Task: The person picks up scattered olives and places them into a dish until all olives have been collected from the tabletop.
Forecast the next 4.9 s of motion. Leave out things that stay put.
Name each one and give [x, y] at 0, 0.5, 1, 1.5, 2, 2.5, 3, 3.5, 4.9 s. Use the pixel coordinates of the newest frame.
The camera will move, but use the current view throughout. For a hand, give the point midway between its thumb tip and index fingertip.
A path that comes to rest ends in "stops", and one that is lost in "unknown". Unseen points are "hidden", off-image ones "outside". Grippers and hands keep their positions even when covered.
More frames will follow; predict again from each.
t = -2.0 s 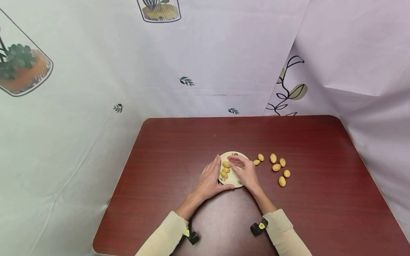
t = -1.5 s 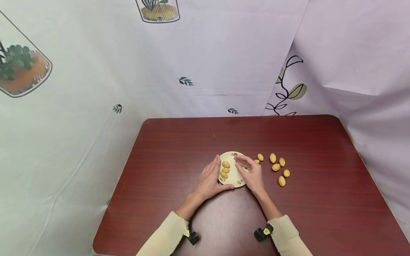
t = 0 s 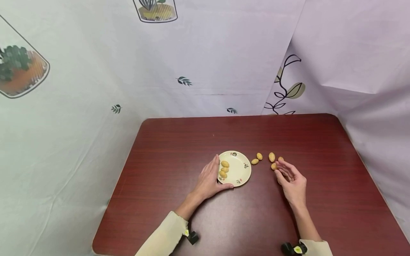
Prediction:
yellow olive: [280, 180] [280, 180] [280, 180] [281, 180] [281, 180] [282, 178] [277, 177] [273, 174] [247, 158]
right hand: [277, 167] [284, 173] [281, 177] [278, 181] [280, 179] [281, 178] [276, 176] [271, 174] [244, 159]

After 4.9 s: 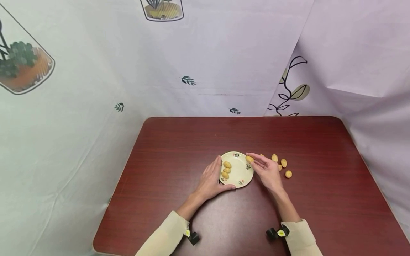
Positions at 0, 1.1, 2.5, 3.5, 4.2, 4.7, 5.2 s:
yellow olive: [250, 159] [234, 158] [230, 160] stops
right hand: [247, 160] [231, 158] [228, 161] [247, 162] [277, 159] [293, 159] [294, 163]

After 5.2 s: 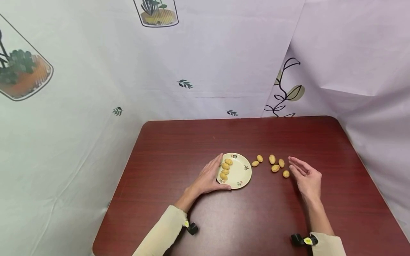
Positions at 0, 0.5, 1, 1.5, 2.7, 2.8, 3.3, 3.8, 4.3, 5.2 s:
yellow olive: [286, 174] [286, 174] [286, 174] [286, 174] [290, 172] [290, 171] [286, 166] [274, 161] [257, 156] [241, 157]
right hand: [291, 163] [288, 170] [286, 172] [285, 173] [290, 172] [290, 171] [287, 166] [274, 160] [255, 156] [237, 157]

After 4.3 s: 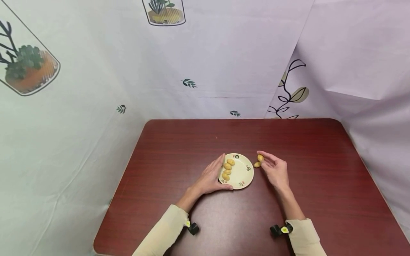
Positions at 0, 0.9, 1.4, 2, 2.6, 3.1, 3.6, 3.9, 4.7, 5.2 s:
yellow olive: [260, 157] [243, 157] [238, 159] stops
right hand: [258, 157] [240, 158] [235, 159] [236, 160] [237, 160] [244, 158] [253, 159] [262, 158] [275, 157] [275, 157]

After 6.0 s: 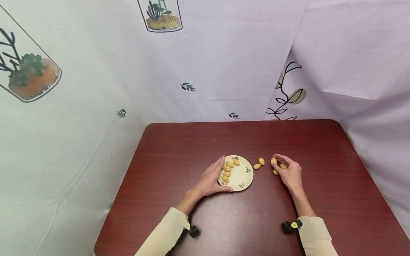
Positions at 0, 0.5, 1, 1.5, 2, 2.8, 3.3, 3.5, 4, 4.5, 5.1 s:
yellow olive: [274, 161] [274, 161] [276, 159] [276, 158] [273, 157] [260, 156] [250, 160] [247, 161] [239, 164] [237, 167] [235, 169]
right hand: [273, 160] [273, 160] [276, 158] [275, 156] [272, 155] [258, 156] [248, 160] [244, 161] [238, 165] [234, 167] [235, 168]

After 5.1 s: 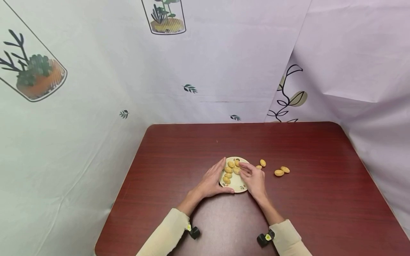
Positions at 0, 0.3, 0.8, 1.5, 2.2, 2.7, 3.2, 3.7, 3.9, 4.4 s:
right hand: [237, 169] [237, 171] [237, 170] [245, 166] [261, 162] stops

